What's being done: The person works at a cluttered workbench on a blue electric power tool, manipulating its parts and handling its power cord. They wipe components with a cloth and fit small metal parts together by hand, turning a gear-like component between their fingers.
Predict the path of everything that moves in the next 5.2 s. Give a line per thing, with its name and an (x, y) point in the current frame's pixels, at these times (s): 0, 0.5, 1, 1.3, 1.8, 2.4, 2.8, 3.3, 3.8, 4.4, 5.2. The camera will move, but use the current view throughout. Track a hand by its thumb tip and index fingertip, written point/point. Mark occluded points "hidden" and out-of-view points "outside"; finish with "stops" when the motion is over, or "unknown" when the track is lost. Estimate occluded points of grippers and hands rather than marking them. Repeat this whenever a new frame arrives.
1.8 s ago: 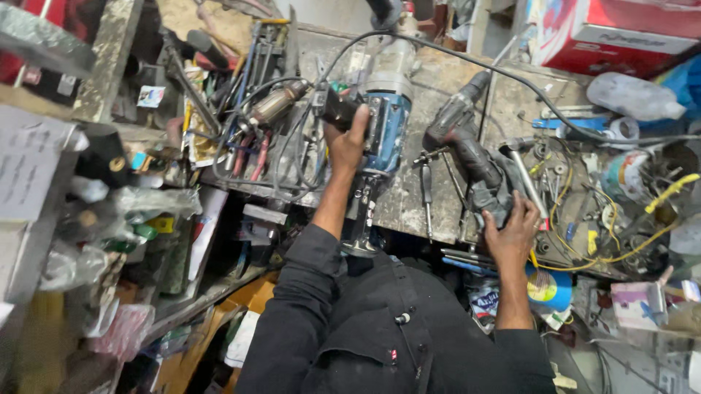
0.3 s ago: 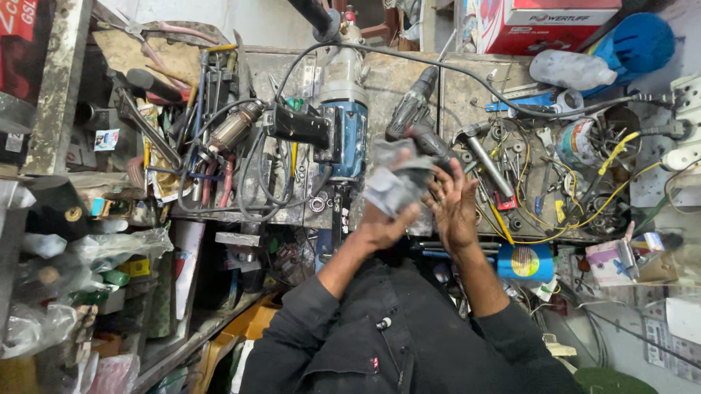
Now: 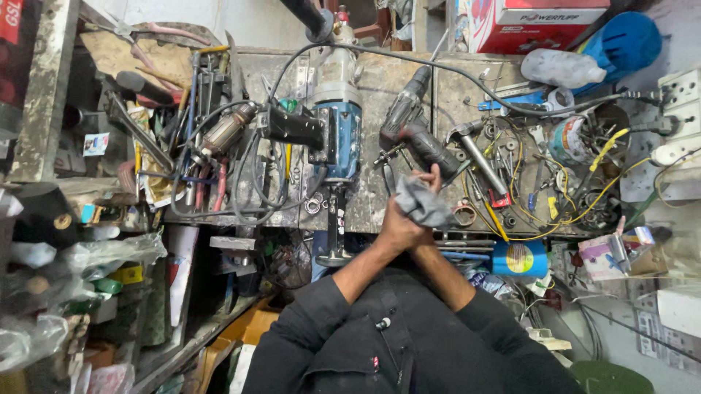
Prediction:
grey cloth rag: (422, 201) (413, 203) (435, 179) (383, 183) (455, 214) (418, 215) (394, 182) (404, 183) (378, 171) (445, 194) (408, 208)
left hand: (441, 214)/(430, 179) (399, 177)/(413, 177) (416, 169)/(427, 164) (356, 158)/(378, 156) (461, 232)/(456, 174) (422, 194)/(440, 196) (382, 202)/(421, 167) (419, 190)/(409, 180) (353, 162)/(369, 167) (462, 245)/(463, 184) (388, 164)/(415, 173)
right hand: (412, 187)/(434, 161) (409, 211)/(437, 190) (398, 220)/(401, 199) (398, 237)/(390, 214) (466, 182)/(454, 147) (401, 226)/(414, 205) (404, 232)/(430, 167) (438, 184)/(396, 179) (447, 167)/(371, 184) (489, 171)/(437, 135) (403, 216)/(420, 193)

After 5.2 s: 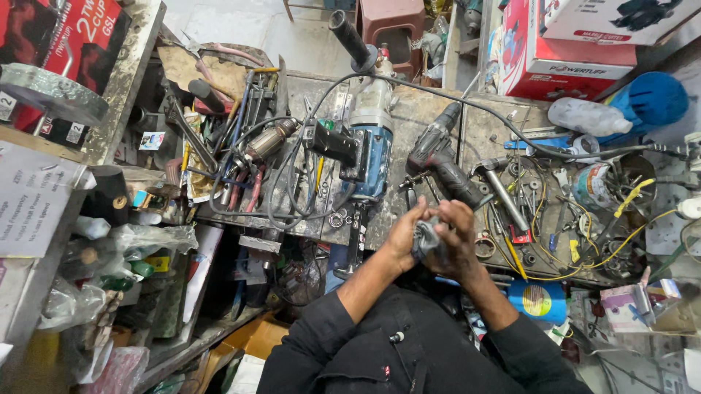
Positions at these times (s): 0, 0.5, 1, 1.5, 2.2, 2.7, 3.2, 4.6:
grey cloth rag: (427, 236) (468, 203) (453, 242) (426, 181) (377, 144) (381, 132) (387, 181) (386, 141)
left hand: (411, 192)/(437, 204) (464, 264)/(459, 218) (449, 288)/(462, 243) (384, 184)/(375, 169) (343, 102)/(337, 127) (343, 104)/(334, 131) (342, 106)/(330, 135) (330, 110)/(329, 134)
right hand: (423, 243)/(443, 221) (507, 194)/(475, 183) (437, 244)/(426, 235) (445, 183)/(421, 175) (362, 172)/(359, 164) (369, 151)/(368, 143) (379, 187)/(379, 174) (379, 147)/(396, 128)

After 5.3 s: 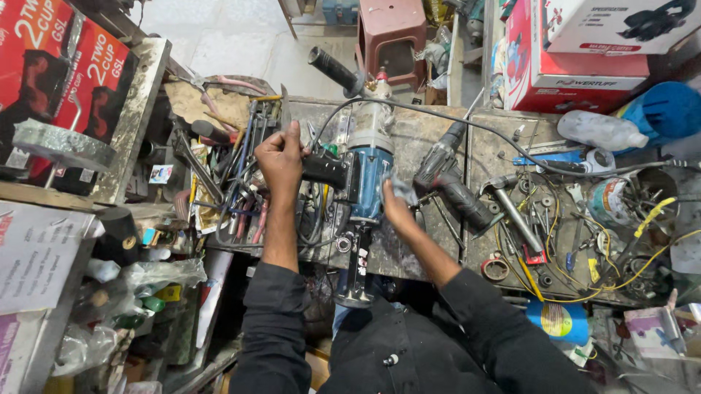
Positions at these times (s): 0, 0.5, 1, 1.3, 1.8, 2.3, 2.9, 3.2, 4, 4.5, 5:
grey cloth rag: (401, 188) (425, 210) (550, 190) (554, 170) (425, 136) (444, 157) (435, 124) (416, 159) (432, 128) (413, 186) (436, 171)
blue and silver corded power tool: (368, 173) (374, 173) (403, 171) (415, 175) (421, 183) (424, 183) (421, 183) (421, 189) (425, 187) (421, 182) (410, 174)
left hand: (295, 123)/(302, 148) (356, 130)/(352, 152) (517, 191)/(525, 162) (507, 219)/(522, 186) (525, 220)/(535, 209) (521, 231)/(533, 208) (512, 234)/(516, 219) (516, 236)/(526, 223) (523, 239)/(522, 229) (527, 237)/(537, 210) (479, 272)/(484, 250)
right hand: (389, 178)/(381, 194) (422, 213)/(419, 208) (574, 196)/(553, 174) (554, 165)/(549, 157) (412, 158)/(403, 142) (451, 169)/(424, 145) (426, 145)/(417, 130) (418, 166)/(407, 157) (424, 154)/(414, 147) (433, 195)/(404, 178) (442, 189)/(437, 167)

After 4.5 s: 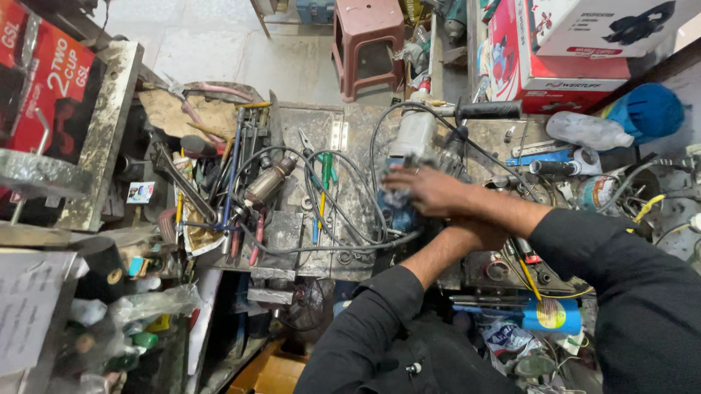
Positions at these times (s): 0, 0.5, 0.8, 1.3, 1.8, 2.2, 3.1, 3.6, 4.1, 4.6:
grey cloth rag: (399, 188) (421, 173) (419, 189) (456, 209) (480, 195) (497, 200) (470, 234) (437, 258) (381, 241) (330, 229)
left hand: (510, 233)/(519, 206) (470, 271)/(473, 249) (421, 275)/(421, 263) (371, 262)/(370, 252) (374, 259)/(373, 247) (423, 267)/(405, 226) (487, 264)/(464, 211) (420, 226)/(434, 240) (385, 224)/(387, 226) (284, 202)/(315, 213)
right hand: (419, 196)/(390, 181) (428, 189)/(422, 168) (420, 204)/(411, 186) (460, 225)/(443, 210) (433, 207)/(433, 186) (494, 205)/(498, 183) (474, 200)/(448, 184) (420, 251)/(449, 244) (387, 271)/(387, 263) (404, 263)/(394, 247)

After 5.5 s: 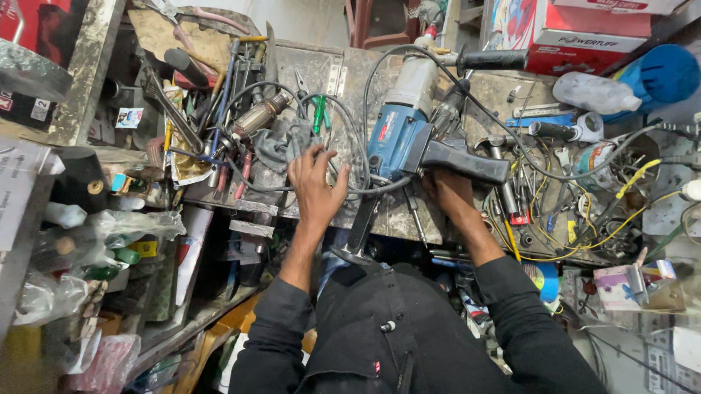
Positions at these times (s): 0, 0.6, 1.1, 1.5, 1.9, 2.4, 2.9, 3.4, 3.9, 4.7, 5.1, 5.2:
small metal gear shaft: hidden (429, 212) (385, 213) (317, 219) (327, 226) (322, 225) (316, 227) (330, 204) hidden hidden (334, 220) (344, 219)
small metal ring gear: hidden (442, 217) (404, 214) (400, 207) (383, 206) (361, 204) (342, 203) (358, 209) (400, 202) (418, 201) (404, 204) (401, 205)
left hand: (346, 169)/(334, 154) (408, 221)/(399, 194) (400, 223)/(396, 202) (331, 216)/(318, 211) (339, 224)/(328, 219) (336, 225)/(319, 218) (331, 227)/(316, 220) (339, 205)/(331, 200) (338, 197)/(331, 193) (337, 197)/(328, 191) (357, 219)/(354, 216) (368, 220)/(367, 217)
right hand: (424, 181)/(429, 171) (430, 220)/(433, 208) (400, 223)/(401, 208) (383, 205)/(386, 202) (360, 219)/(356, 211) (349, 201)/(339, 186) (342, 212)/(341, 195) (356, 221)/(353, 199) (412, 208)/(398, 200) (432, 209)/(410, 196) (412, 214)/(408, 209) (406, 219)/(406, 213)

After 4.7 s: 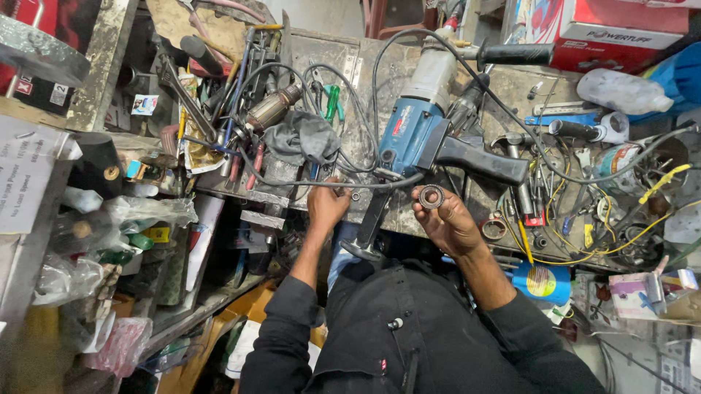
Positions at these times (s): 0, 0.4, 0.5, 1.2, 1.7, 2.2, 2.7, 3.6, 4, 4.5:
small metal gear shaft: hidden (345, 213) (355, 213) (379, 216) (389, 217) (373, 207) (374, 200) (378, 199) (378, 197) (382, 192)
small metal ring gear: (430, 197) (416, 200) (413, 201) (412, 195) (407, 196) (408, 199) (406, 199) (409, 200) (410, 197) (407, 192)
left hand: (347, 190)/(339, 184) (367, 213)/(365, 210) (379, 214)/(378, 211) (401, 209)/(399, 200) (400, 215)/(402, 195) (396, 203)/(395, 192) (399, 203)/(399, 189) (401, 203)/(404, 188) (402, 201)/(404, 186) (405, 198)/(405, 180)
right hand: (445, 206)/(422, 192) (424, 211)/(420, 205) (418, 215)/(418, 209) (425, 203)/(417, 190) (420, 201)/(409, 193) (416, 202)/(408, 195) (408, 205)/(402, 192) (409, 205)/(405, 189) (411, 204)/(411, 182) (411, 202)/(418, 191)

